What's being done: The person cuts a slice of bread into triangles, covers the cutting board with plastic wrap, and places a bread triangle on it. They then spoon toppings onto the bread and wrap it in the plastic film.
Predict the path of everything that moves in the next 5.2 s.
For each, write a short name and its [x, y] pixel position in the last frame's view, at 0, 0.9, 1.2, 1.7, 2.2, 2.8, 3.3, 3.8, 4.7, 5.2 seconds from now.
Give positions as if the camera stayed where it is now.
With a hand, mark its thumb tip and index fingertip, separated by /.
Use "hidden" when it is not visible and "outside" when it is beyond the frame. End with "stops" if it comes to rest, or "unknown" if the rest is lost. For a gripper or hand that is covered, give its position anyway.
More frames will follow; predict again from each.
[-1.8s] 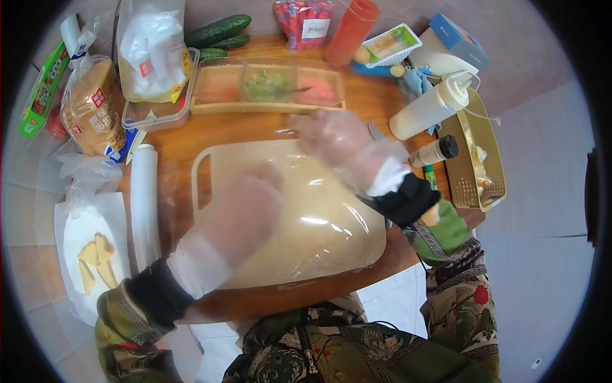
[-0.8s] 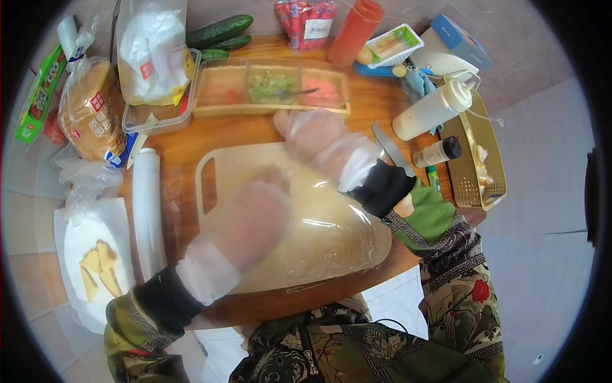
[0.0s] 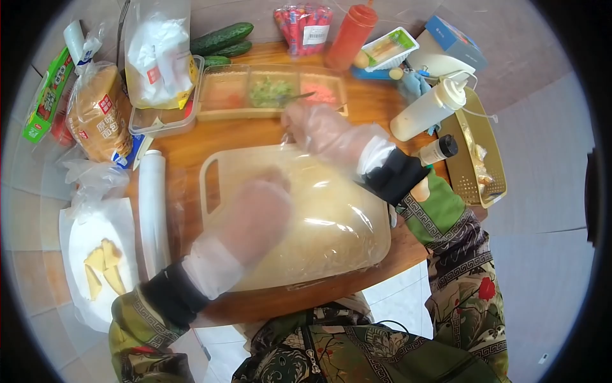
clear plastic wrap sheet: [330, 217] [333, 215] [335, 213] [317, 231] stops
left hand: [277, 205]/[276, 191] [279, 206]/[282, 185] [278, 203]/[278, 188] [275, 192]/[283, 167] [274, 184]/[286, 148] [340, 221]/[361, 197] [215, 172]/[270, 155] [160, 144]/[206, 133] [159, 169]/[170, 154] [241, 212]/[253, 189]
right hand: [293, 133]/[289, 126] [321, 128]/[317, 121] [378, 128]/[372, 118] [418, 153]/[409, 148] [480, 192]/[475, 185] [351, 216]/[353, 208] [246, 187]/[226, 174] [207, 99]/[199, 80] outside [364, 134]/[357, 131]

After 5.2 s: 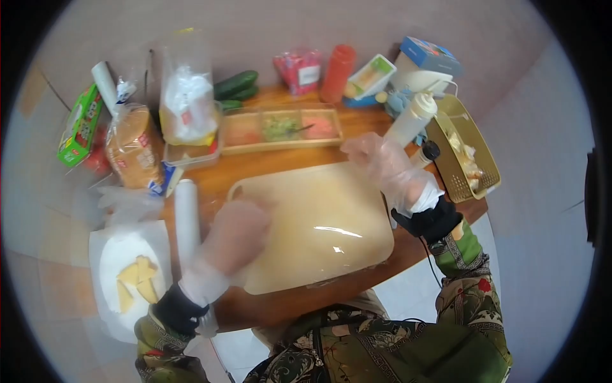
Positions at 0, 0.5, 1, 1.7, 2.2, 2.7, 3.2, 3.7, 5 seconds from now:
clear plastic wrap sheet: [335, 228] [338, 225] [339, 225] [338, 223] [338, 223] [338, 223] [338, 193] stops
left hand: [264, 222]/[272, 204] [283, 204]/[296, 185] [282, 200]/[293, 180] [277, 195]/[290, 173] [276, 191]/[291, 167] [273, 247]/[294, 232] [271, 257]/[292, 244] [243, 265]/[256, 245] [125, 282]/[124, 266]
right hand: [353, 152]/[347, 150] [355, 174]/[359, 174] [353, 168]/[356, 170] [349, 166]/[353, 166] [351, 160]/[352, 159] [353, 179]/[351, 171] [359, 173]/[359, 165] [351, 190]/[346, 184] [177, 276]/[168, 276]

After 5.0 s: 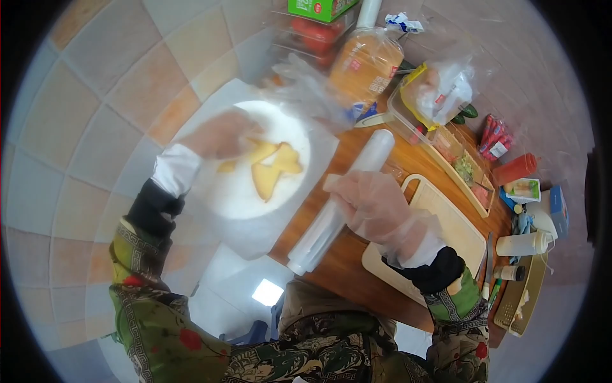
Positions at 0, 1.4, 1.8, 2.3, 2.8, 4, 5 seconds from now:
bread triangle: [287, 159] [353, 168] [422, 194] [366, 183] [290, 166] [474, 250] [497, 267]
left hand: [249, 146]/[259, 132] [339, 167]/[336, 158] [413, 190]/[410, 172] [276, 159]/[283, 145] [264, 171]/[270, 164] [446, 232]/[465, 238] [429, 222]/[432, 217]
right hand: [339, 195]/[332, 187] [378, 181]/[377, 156] [431, 201]/[425, 175] [378, 186]/[372, 162] [297, 161]/[294, 153] [469, 258]/[490, 250] [499, 272]/[505, 259]

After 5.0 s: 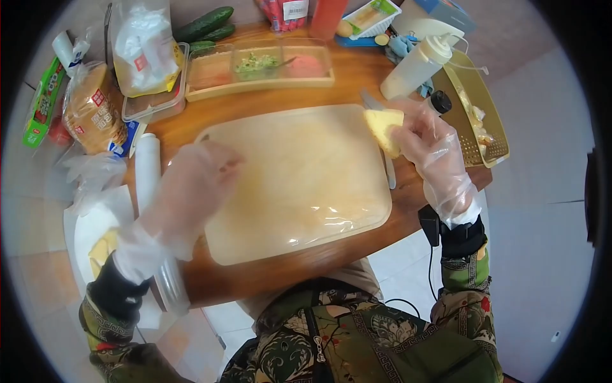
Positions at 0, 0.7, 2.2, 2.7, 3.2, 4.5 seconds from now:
bread triangle: [384, 128] [310, 165] [308, 163] [315, 160] [312, 165] [314, 164]
small metal spoon: [286, 62] [286, 62] [286, 62] [286, 62] [286, 62] [262, 46]
left hand: [231, 172]/[234, 160] [254, 191]/[261, 185] [258, 193]/[259, 189] [255, 197]/[261, 189] [252, 197]/[258, 189] [214, 117]/[217, 106]
right hand: [391, 131]/[389, 108] [321, 160]/[313, 146] [318, 169]/[322, 144] [328, 155]/[328, 143] [323, 161]/[319, 147] [265, 38]/[268, 37]

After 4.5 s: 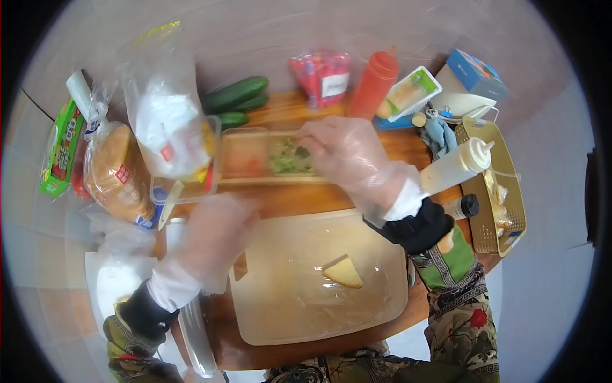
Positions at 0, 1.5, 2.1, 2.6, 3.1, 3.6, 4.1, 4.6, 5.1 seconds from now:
small metal spoon: [302, 149] [254, 150] [260, 156] [241, 157] [257, 151] [251, 159] [251, 161] [255, 156] [259, 151]
left hand: [249, 219]/[252, 204] [225, 182]/[224, 178] [221, 182]/[221, 179] [217, 186]/[216, 182] [226, 180]/[226, 167] [229, 181]/[227, 179] [229, 180]/[227, 180] [229, 179]/[224, 182] [233, 177]/[223, 185]
right hand: [306, 141]/[310, 139] [258, 144]/[263, 147] [263, 141]/[268, 144] [250, 141]/[252, 147] [251, 131]/[255, 132] [248, 149]/[256, 149] [253, 147]/[257, 147] [241, 149]/[246, 148] [260, 137]/[258, 142]

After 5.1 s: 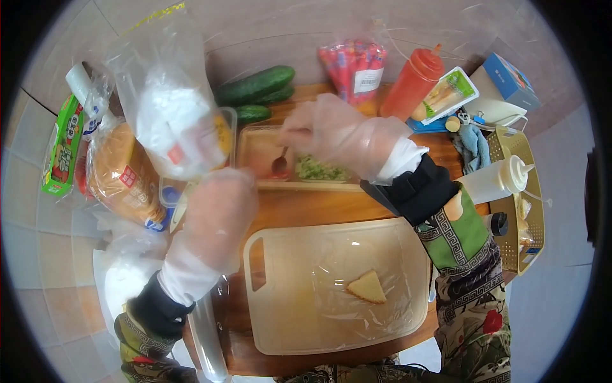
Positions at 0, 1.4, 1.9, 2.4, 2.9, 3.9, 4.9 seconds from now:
small metal spoon: [284, 153] [282, 150] [357, 215] [395, 288] [399, 294] [399, 293] [333, 167]
left hand: [253, 181]/[242, 190] [244, 190]/[238, 187] [259, 241]/[252, 236] [314, 288]/[302, 286] [316, 290]/[302, 290] [308, 282]/[296, 281] [275, 242]/[272, 225]
right hand: [286, 138]/[283, 142] [329, 152]/[296, 144] [392, 202]/[377, 200] [414, 293]/[410, 287] [412, 313]/[409, 306] [420, 303]/[418, 297] [363, 170]/[358, 164]

